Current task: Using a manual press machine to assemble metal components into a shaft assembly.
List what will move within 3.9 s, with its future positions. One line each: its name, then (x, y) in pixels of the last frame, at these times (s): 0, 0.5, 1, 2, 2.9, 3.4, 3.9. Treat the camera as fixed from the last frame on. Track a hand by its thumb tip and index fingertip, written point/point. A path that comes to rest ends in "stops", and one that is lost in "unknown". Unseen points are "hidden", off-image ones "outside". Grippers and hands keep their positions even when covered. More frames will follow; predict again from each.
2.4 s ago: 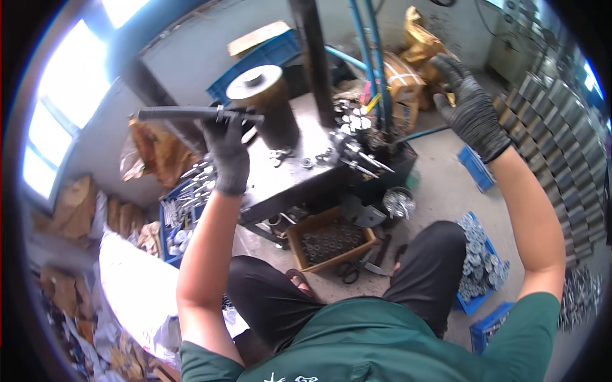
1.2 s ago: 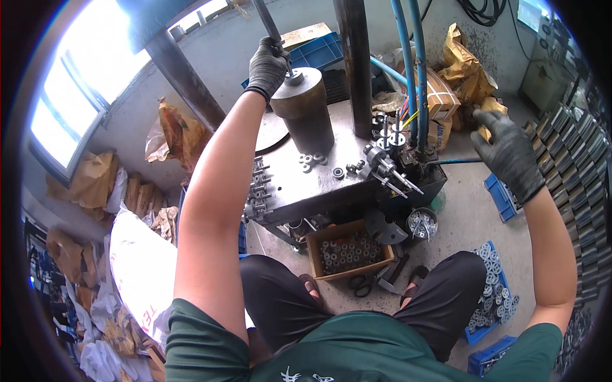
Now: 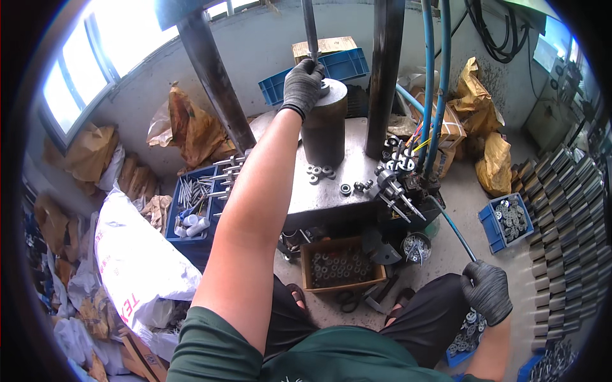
steel tube sleeve: (310, 29) (308, 28) (285, 24) (307, 33) (307, 40) stops
blue press lever with ball knob: (457, 232) (457, 236) (459, 236) (475, 179) (457, 235) (461, 227) (461, 232)
left hand: (323, 66)/(321, 67) (321, 68)/(322, 70) (304, 63)/(308, 65) (319, 69)/(312, 56) (310, 59)/(314, 61) (312, 62)/(316, 64) (312, 64)/(317, 66)
right hand: (465, 277)/(469, 275) (463, 275)/(470, 277) (461, 268)/(469, 269) (492, 131)/(494, 116) (461, 279)/(469, 279) (472, 265)/(473, 257) (473, 271)/(470, 263)

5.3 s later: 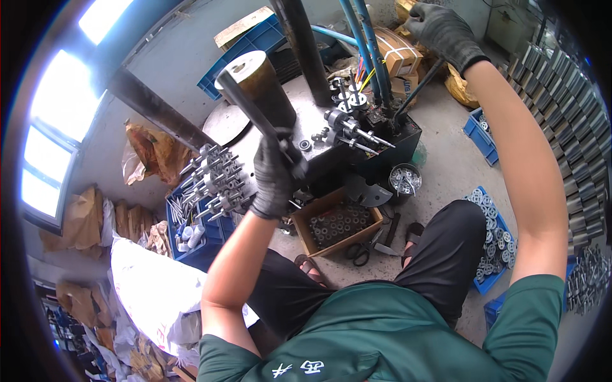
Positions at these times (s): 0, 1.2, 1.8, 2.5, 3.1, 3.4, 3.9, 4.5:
steel tube sleeve: (245, 104) (296, 149) stops
steel shaft with collar: (291, 159) (344, 200) (344, 254) (352, 205) (350, 183) (347, 180) (345, 182) (317, 183)
blue press lever with ball knob: (424, 83) (445, 129) stops
small ball bearing: hidden (340, 198) (320, 198) (297, 198) (287, 165) (282, 164) (274, 163) (264, 161)
left hand: (267, 135)/(286, 136) (320, 206)/(311, 193) (347, 263)/(348, 256) (299, 198)/(307, 189) (287, 164)/(284, 159) (286, 168)/(286, 161) (266, 159)/(259, 155) (324, 191)/(333, 182)
right hand: (406, 21)/(414, 12) (351, 216)/(349, 204) (357, 261)/(353, 245) (371, 217)/(370, 208) (360, 198)/(361, 197) (357, 191)/(358, 193) (353, 194)/(353, 194) (353, 185)/(347, 176)

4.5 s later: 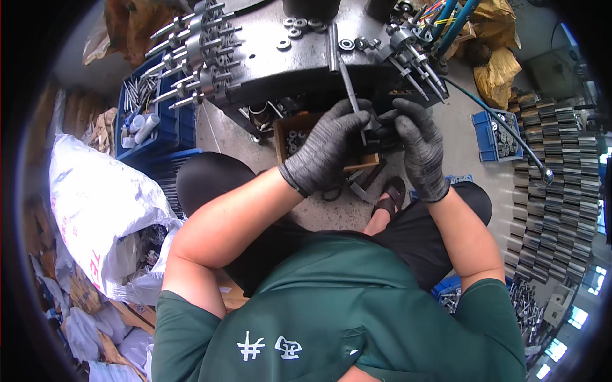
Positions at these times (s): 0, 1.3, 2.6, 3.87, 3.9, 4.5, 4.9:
steel shaft with collar: (352, 97) (303, 89) (299, 71) stops
black-handled scissors: (334, 190) (329, 190) (361, 48) (331, 58) (322, 61) (331, 56) (318, 58)
left hand: (363, 112)/(370, 105) (310, 100)/(322, 96) (315, 87)/(306, 82) (321, 88)/(308, 82) (320, 88)/(307, 81) (319, 84)/(308, 80) (317, 86)/(307, 87)
right hand: (400, 122)/(391, 108) (335, 190)/(332, 183) (360, 58)/(358, 49) (319, 68)/(316, 58) stops

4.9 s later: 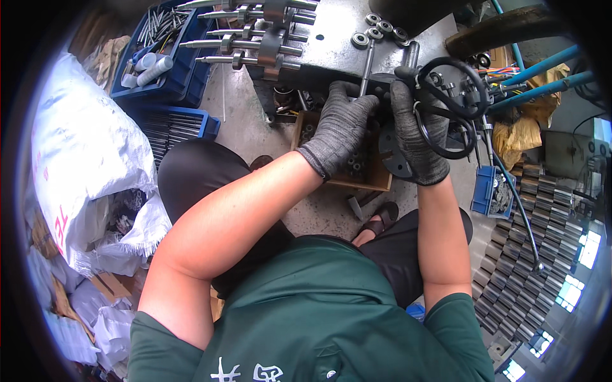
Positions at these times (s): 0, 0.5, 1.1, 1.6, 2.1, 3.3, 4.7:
black-handled scissors: (430, 98) (446, 105) (456, 111) (437, 103) (435, 101) (453, 112) (442, 107)
left hand: (376, 101)/(361, 95) (370, 96)/(365, 88) (377, 106)/(365, 90) (370, 102)/(365, 94) (368, 99)/(364, 91) (360, 97)/(359, 89) (378, 105)/(369, 98)

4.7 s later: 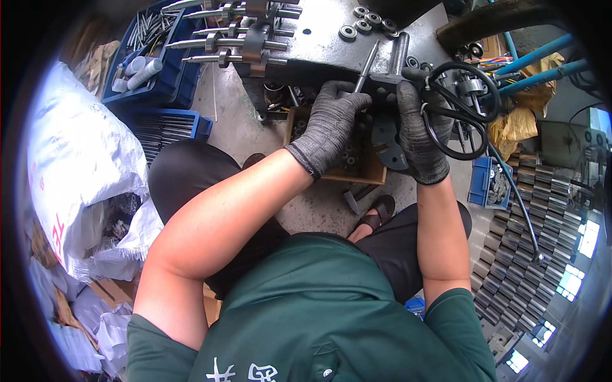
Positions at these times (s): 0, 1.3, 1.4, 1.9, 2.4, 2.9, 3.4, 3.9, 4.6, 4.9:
black-handled scissors: (436, 97) (441, 100) (416, 92) (448, 110) (442, 99) (417, 90) (451, 110) (438, 103) (459, 117) (455, 116)
left hand: (371, 97)/(361, 90) (359, 90)/(356, 90) (351, 87)/(354, 89) (342, 85)/(355, 92) (339, 85)/(350, 91) (335, 81)/(344, 88) (347, 82)/(360, 93) (344, 82)/(348, 92) (343, 82)/(353, 93) (345, 83)/(354, 93)
right hand: (404, 88)/(405, 73) (404, 86)/(404, 72) (386, 88)/(387, 74) (404, 87)/(406, 72) (398, 87)/(399, 71) (387, 86)/(389, 70) (412, 89)/(416, 69) (399, 91)/(402, 75) (418, 89)/(421, 73) (408, 90)/(407, 75)

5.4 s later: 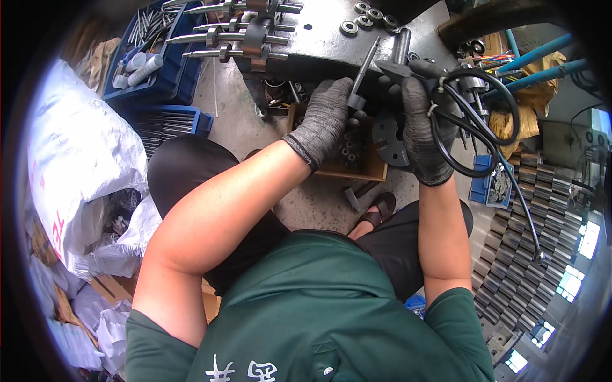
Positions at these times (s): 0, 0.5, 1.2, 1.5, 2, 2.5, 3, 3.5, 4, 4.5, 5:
steel shaft with collar: (361, 75) (364, 76) (366, 82) (365, 67) (375, 61) (350, 61) (359, 70) (410, 105) (420, 129) (405, 136) (408, 147)
black-handled scissors: (444, 98) (420, 94) (441, 103) (400, 175) (344, 202) (327, 192) stops
small ball bearing: (349, 29) (349, 29) (349, 29) (349, 29) (349, 29) (349, 29) (385, 38) (426, 54) (444, 103) (440, 116) (436, 129)
left hand: (347, 80)/(354, 87) (350, 79)/(356, 85) (346, 83)/(357, 95) (351, 68)/(362, 77) (367, 71)/(382, 78) (353, 73)/(371, 70) (362, 85)/(377, 80) (408, 128)/(417, 142) (411, 147)/(413, 148) (402, 153)/(405, 148) (404, 163)/(402, 161)
right hand: (400, 84)/(403, 67) (390, 88)/(392, 72) (399, 95)/(403, 80) (389, 184)/(387, 166) (367, 217)/(366, 203) (387, 92)/(388, 72) (352, 76)/(353, 62) (425, 63)/(419, 48) (451, 87)/(443, 74) (438, 107)/(420, 101) (442, 125)/(421, 109)

